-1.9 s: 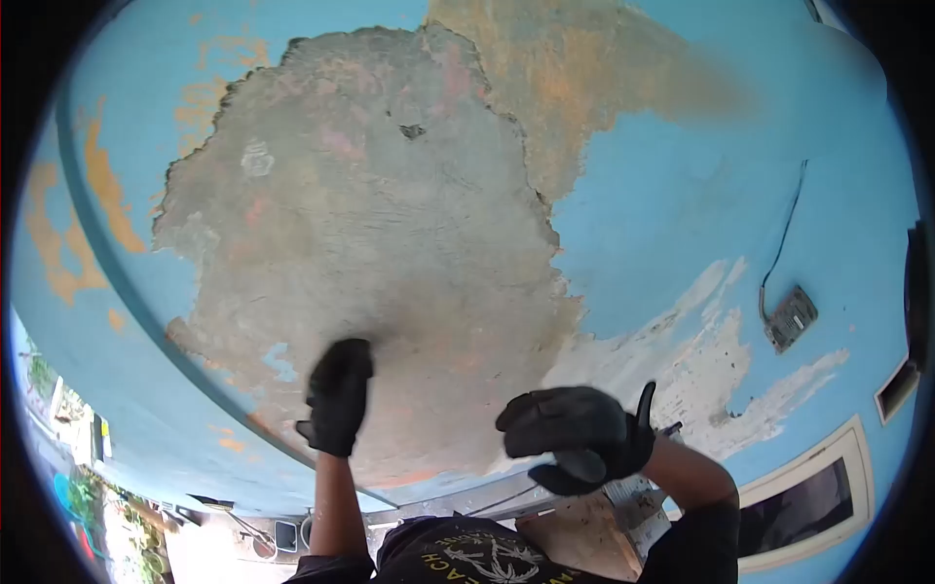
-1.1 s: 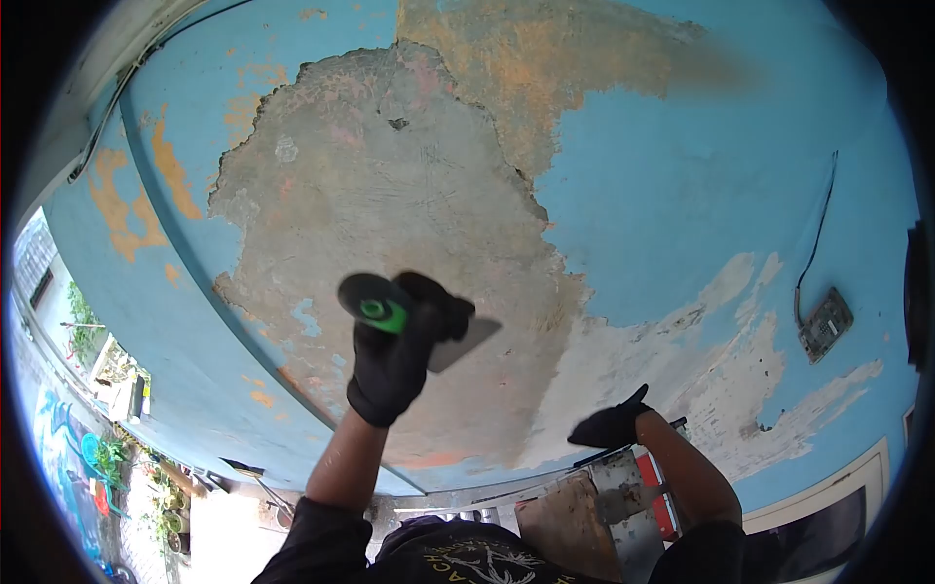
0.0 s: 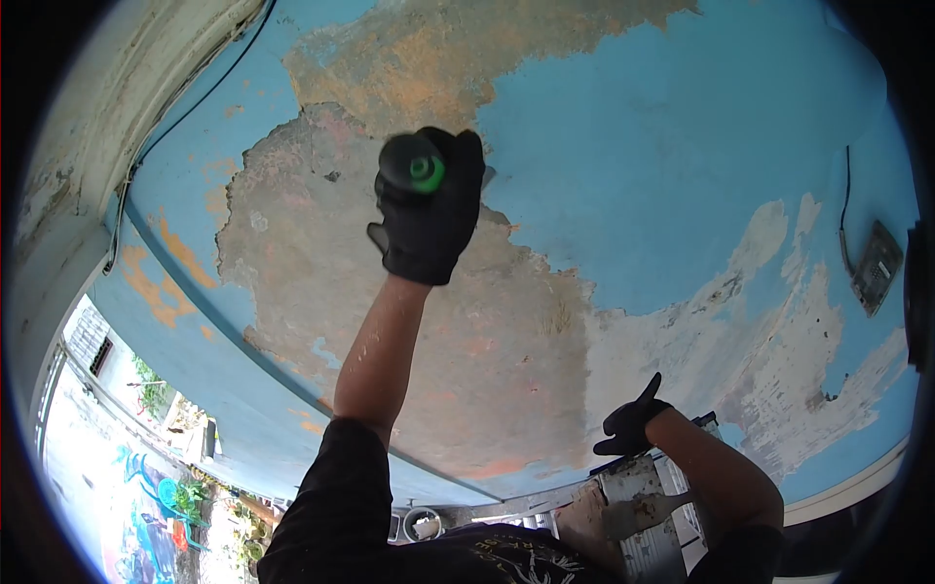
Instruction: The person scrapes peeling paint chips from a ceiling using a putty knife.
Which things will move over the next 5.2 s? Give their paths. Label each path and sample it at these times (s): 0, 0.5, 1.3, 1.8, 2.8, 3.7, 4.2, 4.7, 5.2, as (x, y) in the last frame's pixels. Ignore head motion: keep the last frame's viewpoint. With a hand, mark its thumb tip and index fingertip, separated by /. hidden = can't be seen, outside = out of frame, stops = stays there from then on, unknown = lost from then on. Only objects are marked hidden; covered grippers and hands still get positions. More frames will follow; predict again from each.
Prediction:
putty knife with green and black handle: (435, 175) (413, 177) (411, 184) (418, 178) (422, 181) (418, 174) (418, 177) (421, 179) (422, 186)
left hand: (463, 146)/(463, 152) (438, 141)/(434, 147) (431, 146)/(425, 140) (440, 145)/(439, 153) (444, 142)/(448, 157) (425, 133)/(426, 139) (435, 141)/(427, 141) (438, 134)/(439, 143) (439, 147)/(445, 159)

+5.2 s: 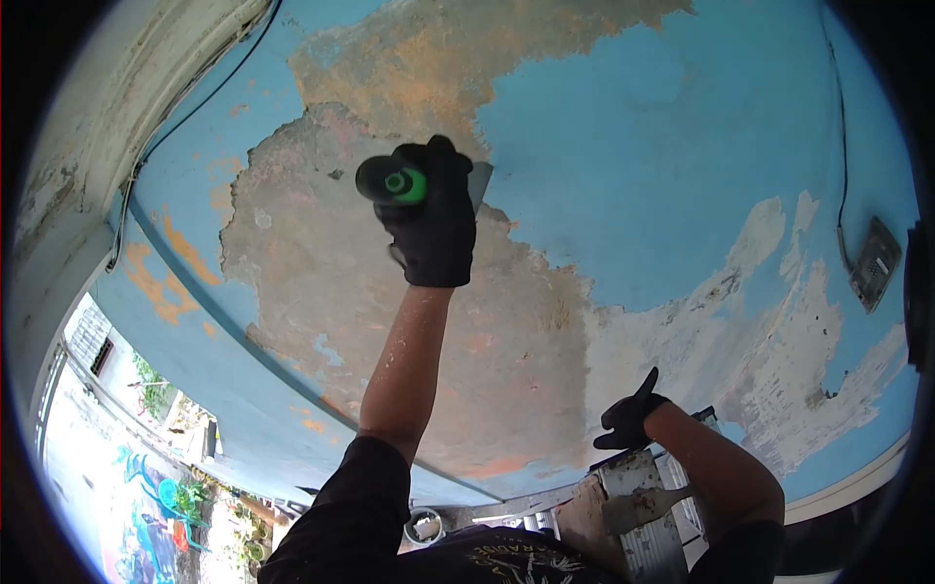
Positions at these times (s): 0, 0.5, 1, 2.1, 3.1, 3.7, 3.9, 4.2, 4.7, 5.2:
putty knife with green and black handle: (424, 182) (552, 415) (420, 304) (422, 278) (414, 282) (418, 266) (445, 223) (458, 189) (462, 317) (532, 444)
left hand: (440, 145)/(446, 156) (561, 419)/(550, 392) (363, 329)/(372, 349) (355, 328)/(364, 352) (356, 328)/(364, 353) (356, 327)/(365, 353) (355, 327)/(364, 353) (355, 328)/(365, 355) (372, 337)/(378, 340) (512, 481)/(537, 431)
right hand: (594, 444)/(615, 428) (522, 437)/(522, 380) (392, 329)/(394, 321) (406, 313)/(406, 297) (400, 307)/(393, 292) (399, 279)/(409, 264) (413, 277)/(425, 264) (423, 223)/(432, 217) (436, 330)/(427, 305) (535, 460)/(517, 408)

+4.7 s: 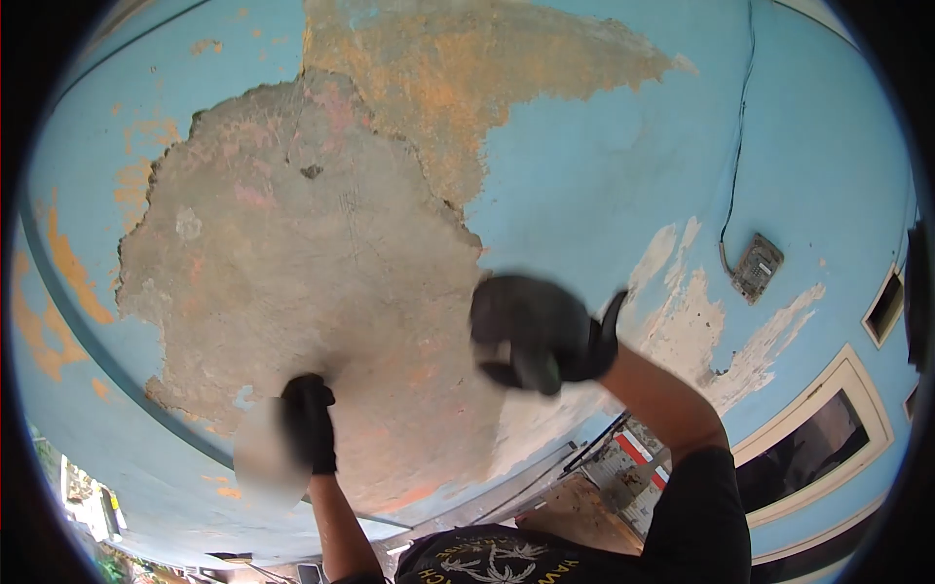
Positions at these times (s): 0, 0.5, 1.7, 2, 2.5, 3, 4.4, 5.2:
putty knife with green and black handle: (526, 347) (570, 454) (609, 61) (539, 193) (543, 59) (516, 121) (526, 233) (549, 274)
left hand: (321, 383)/(325, 385) (567, 491)/(568, 441) (653, 76)/(618, 72) (583, 193)/(545, 155) (588, 76)/(558, 63) (559, 100)/(557, 78) (522, 181)/(516, 153) (579, 256)/(568, 254)
right hand: (485, 367)/(482, 340) (574, 466)/(547, 427) (609, 413)/(616, 413) (610, 412)/(620, 410) (607, 415)/(616, 411) (610, 410)/(616, 412) (608, 410)/(614, 411) (613, 412)/(616, 404)

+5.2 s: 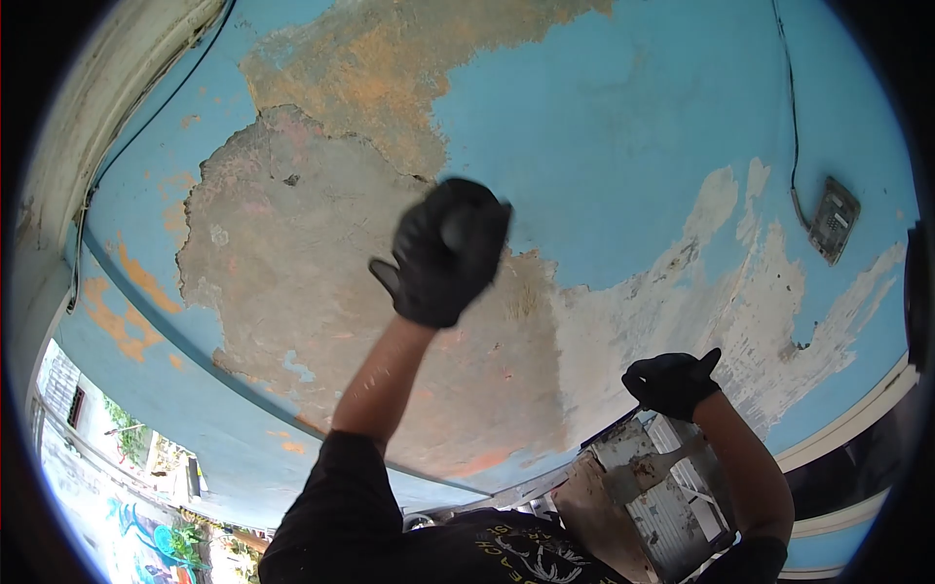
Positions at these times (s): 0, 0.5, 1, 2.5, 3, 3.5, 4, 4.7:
putty knife with green and black handle: (465, 234) (581, 407) (598, 443) hidden (582, 403) (531, 394) (518, 401) (563, 360)
left hand: (500, 210)/(488, 209) (635, 440)/(645, 404) (613, 468)/(621, 417) (551, 386)/(546, 381) (526, 380)/(522, 378) (545, 403)/(545, 395) (540, 417)/(540, 403) (542, 386)/(536, 374)
right hand: (635, 388)/(643, 379) (570, 449)/(564, 414) (589, 446)/(580, 423) (638, 393)/(637, 368) (577, 407)/(566, 393) (523, 403)/(515, 393) (507, 398)/(503, 391) (550, 361)/(546, 347)

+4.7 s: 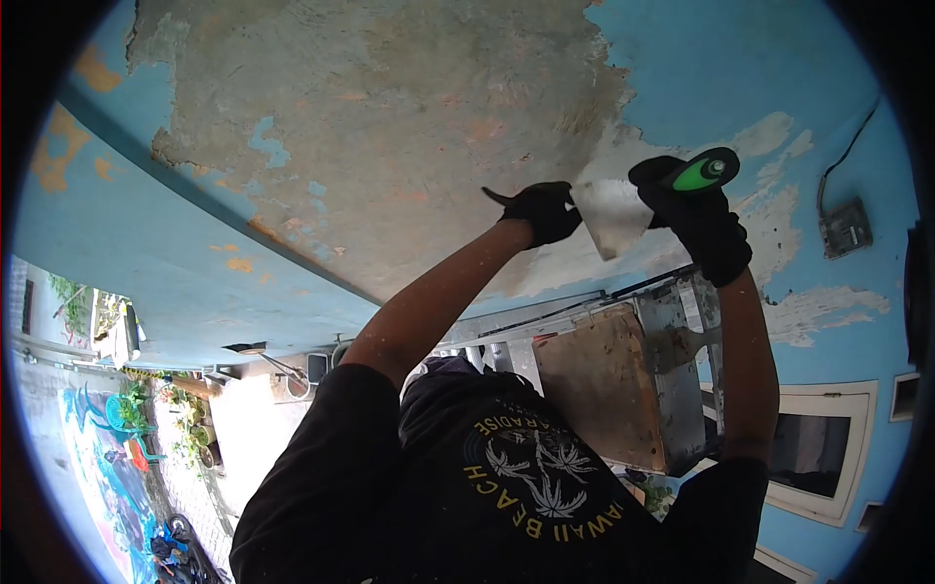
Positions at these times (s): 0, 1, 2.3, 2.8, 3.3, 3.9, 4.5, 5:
putty knife with green and black handle: (657, 194) (574, 231) (484, 229) (480, 223) (492, 211) (601, 192) hidden hidden
left hand: (577, 217)/(566, 202) (605, 240)/(594, 233) (514, 230)/(504, 225) (507, 230)/(500, 223) (531, 218)/(518, 206) (612, 196)/(594, 160) (360, 99)/(348, 129) (347, 93)/(336, 125)
right hand: (644, 188)/(639, 172) (423, 403)/(393, 332) (455, 273)/(416, 259) (446, 287)/(428, 251) (443, 308)/(433, 267) (573, 198)/(587, 130) unknown

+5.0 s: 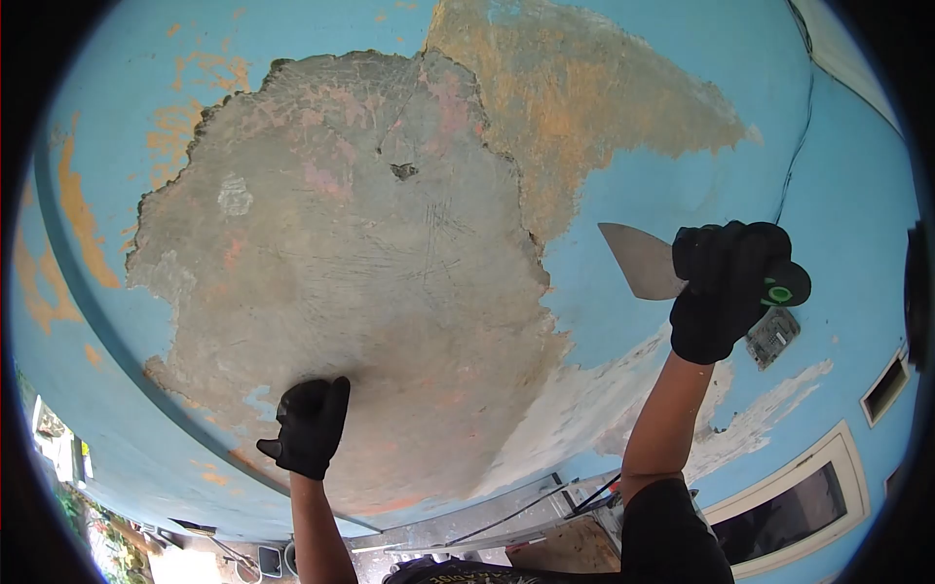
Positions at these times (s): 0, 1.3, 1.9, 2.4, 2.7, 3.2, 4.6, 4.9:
putty knife with green and black handle: (701, 272) (679, 276) (662, 270) (678, 285) (668, 278) (663, 281) (653, 284) (667, 286)
right hand: (716, 243)/(717, 241) (729, 274)/(705, 265) (711, 273)/(684, 272) (722, 288)/(700, 289) (683, 258)/(679, 264) (661, 273)/(686, 267) (653, 273)/(678, 261) (689, 289)/(695, 275)

